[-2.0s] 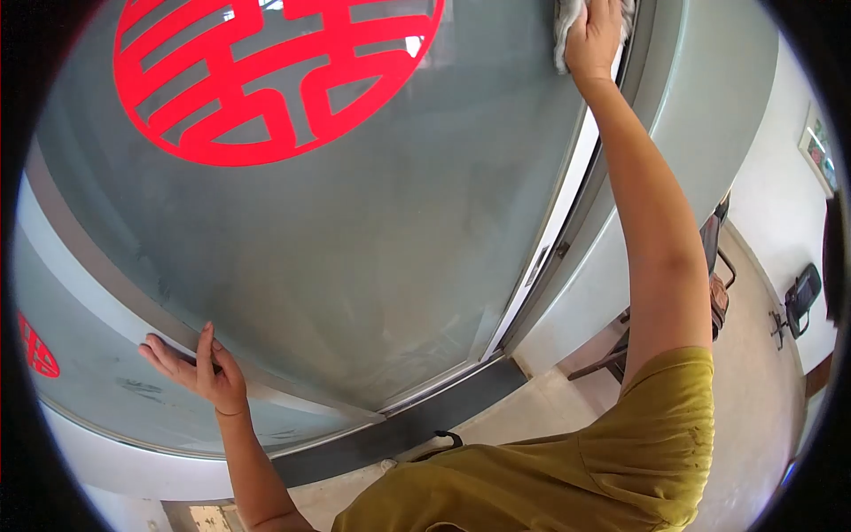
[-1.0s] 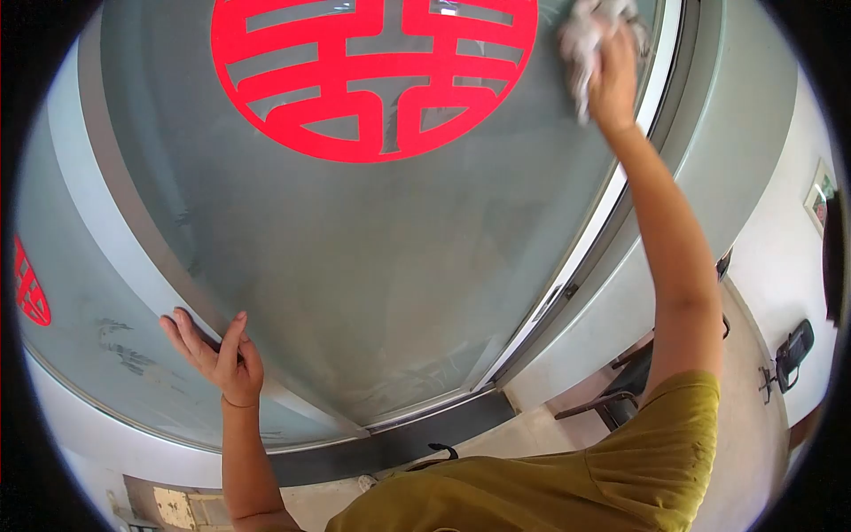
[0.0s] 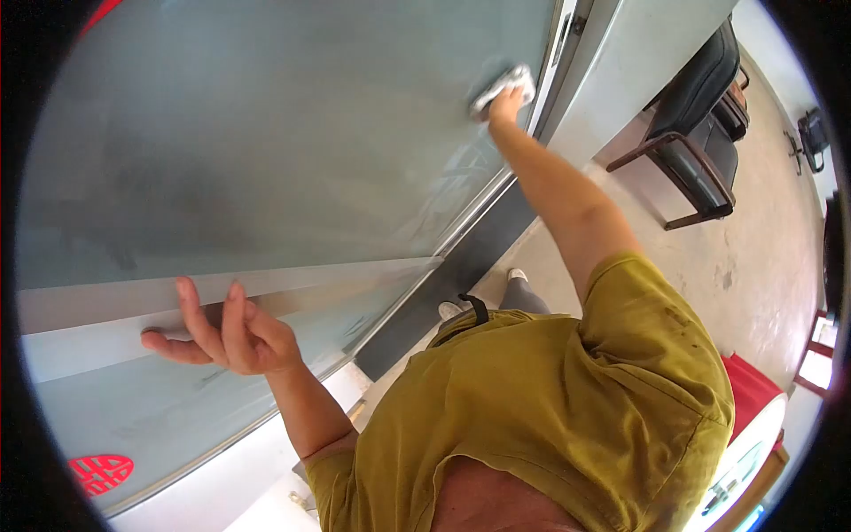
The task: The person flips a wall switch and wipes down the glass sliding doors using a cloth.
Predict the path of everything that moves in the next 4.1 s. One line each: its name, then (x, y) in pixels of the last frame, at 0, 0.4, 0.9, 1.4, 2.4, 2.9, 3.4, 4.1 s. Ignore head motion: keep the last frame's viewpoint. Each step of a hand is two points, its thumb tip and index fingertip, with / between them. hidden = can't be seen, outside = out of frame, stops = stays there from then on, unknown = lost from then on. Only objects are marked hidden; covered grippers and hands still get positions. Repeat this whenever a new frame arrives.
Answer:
white cleaning cloth: (505, 88) (393, 232) (491, 112) (446, 196) (501, 134) (407, 245) (341, 226) (400, 136)
left hand: (233, 298)/(238, 279) (260, 319)/(275, 311) (331, 338)/(337, 330) (338, 313)/(345, 302) (336, 310)/(343, 298) (338, 308)/(342, 297) (346, 314)/(351, 303) (346, 310)/(351, 302)
right hand: (502, 85)/(518, 75) (403, 218)/(401, 218) (490, 112)/(496, 108) (455, 171)/(443, 166) (511, 122)/(500, 123) (409, 242)/(402, 244) (342, 214)/(334, 214) (386, 161)/(388, 124)

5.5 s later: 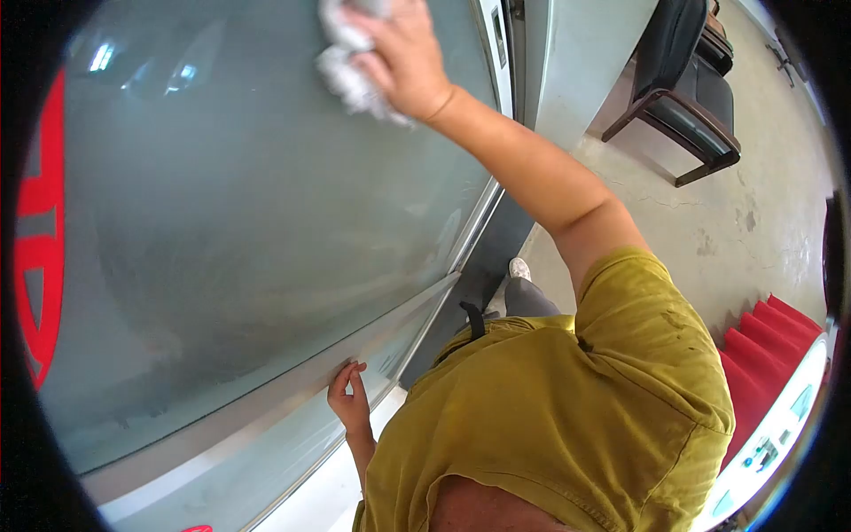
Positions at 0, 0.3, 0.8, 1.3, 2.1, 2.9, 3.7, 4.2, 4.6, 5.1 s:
white cleaning cloth: (354, 56) (471, 139) (397, 26) (488, 127) (464, 166) (418, 213) (386, 208) (440, 166) (402, 246) (421, 283)
left hand: (355, 371)/(356, 365) (353, 372)/(357, 367) (353, 370)/(357, 365) (350, 371)/(356, 367) (349, 374)/(356, 369) (401, 416)/(400, 406) (464, 388)/(465, 376) (474, 369)/(473, 360) (463, 374)/(466, 356) (465, 363)/(465, 356)
right hand: (361, 53)/(355, 1) (478, 119)/(473, 110) (408, 6)/outside (490, 110)/(488, 99) (469, 155)/(465, 150) (410, 212)/(415, 193) (388, 241)/(376, 214) (421, 183)/(441, 146) (384, 286)/(393, 245) (414, 280)/(417, 279)

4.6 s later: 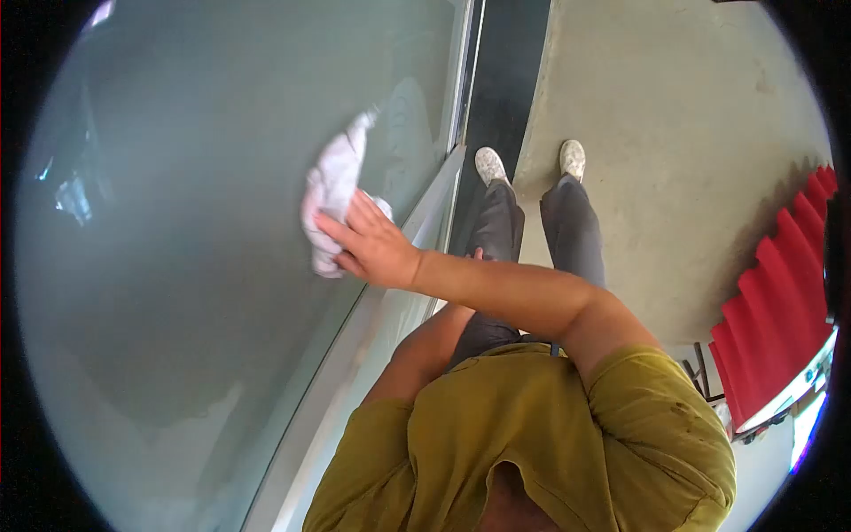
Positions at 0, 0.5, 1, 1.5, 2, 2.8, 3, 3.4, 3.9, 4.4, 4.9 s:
white cleaning cloth: (338, 193) (412, 184) (411, 135) (303, 97) (418, 108) outside outside outside outside outside (451, 74)
left hand: (498, 273)/(496, 252) (496, 261)/(495, 251) (497, 260)/(494, 242) (493, 265)/(496, 251) (496, 249)/(492, 234) (491, 247)/(493, 242) (491, 247)/(493, 242) (488, 242)/(491, 236) stops
right hand: (343, 251)/(319, 206) (400, 186)/(407, 178) (402, 157)/(400, 145) (331, 168)/(319, 125) (399, 120)/(414, 103) (308, 18)/outside (143, 48)/(109, 26) outside outside (426, 1)/outside (451, 52)/(455, 48)

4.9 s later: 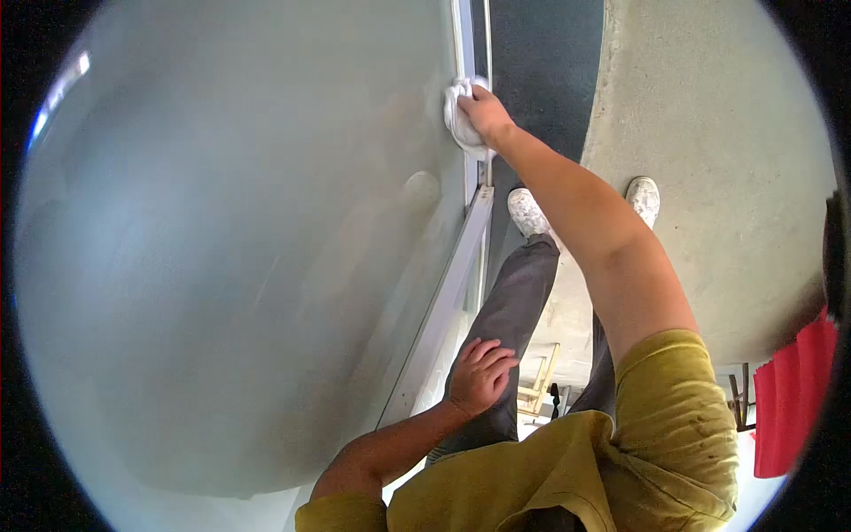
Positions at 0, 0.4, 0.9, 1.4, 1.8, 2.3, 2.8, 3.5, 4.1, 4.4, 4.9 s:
white cleaning cloth: (464, 116) (464, 160) (464, 202) (447, 111) (443, 129) (458, 259) (418, 329) (364, 453) (360, 476) outside outside
left hand: (506, 370)/(513, 362) (503, 374)/(511, 367) (503, 379)/(510, 370) (504, 382)/(511, 374) (500, 382)/(507, 377) (499, 393)/(507, 387) (499, 397)/(506, 389) (515, 401)/(520, 390) (539, 344)/(542, 333) (553, 364)/(555, 349) (523, 376)/(523, 366)
right hand: (456, 84)/(465, 71) (438, 12)/outside (452, 206)/(461, 193) (427, 121)/(446, 97) (421, 136)/(436, 117) (438, 284)/(435, 271) (398, 339)/(407, 329) (365, 471)/(349, 455) (363, 480)/(340, 469) outside outside

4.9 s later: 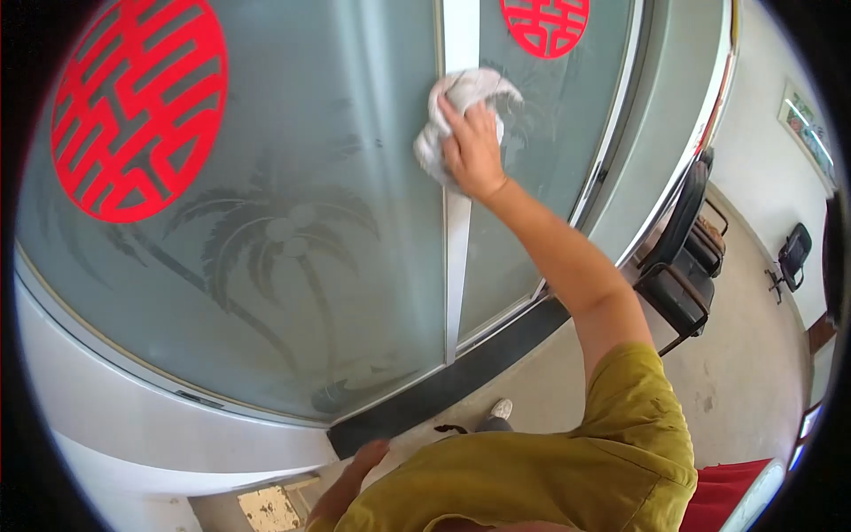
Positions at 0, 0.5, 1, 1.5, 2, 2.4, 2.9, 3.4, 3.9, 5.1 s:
white cleaning cloth: (459, 120) outside outside (383, 66) outside outside outside outside outside hidden
left hand: (388, 448)/(388, 445) (356, 475)/(354, 471) (373, 395)/(371, 391) (374, 394)/(374, 389) (327, 424)/(331, 416) (143, 446)/(134, 423) unknown
right hand: (451, 138)/(440, 98) outside unknown

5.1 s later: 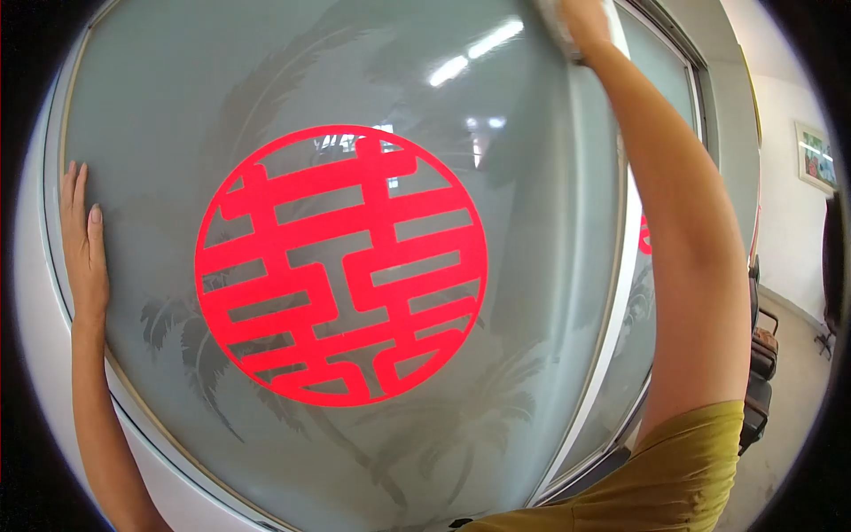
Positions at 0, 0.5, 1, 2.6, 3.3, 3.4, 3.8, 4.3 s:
white cleaning cloth: (565, 24) outside outside (97, 116) outside outside (154, 191) (610, 144)

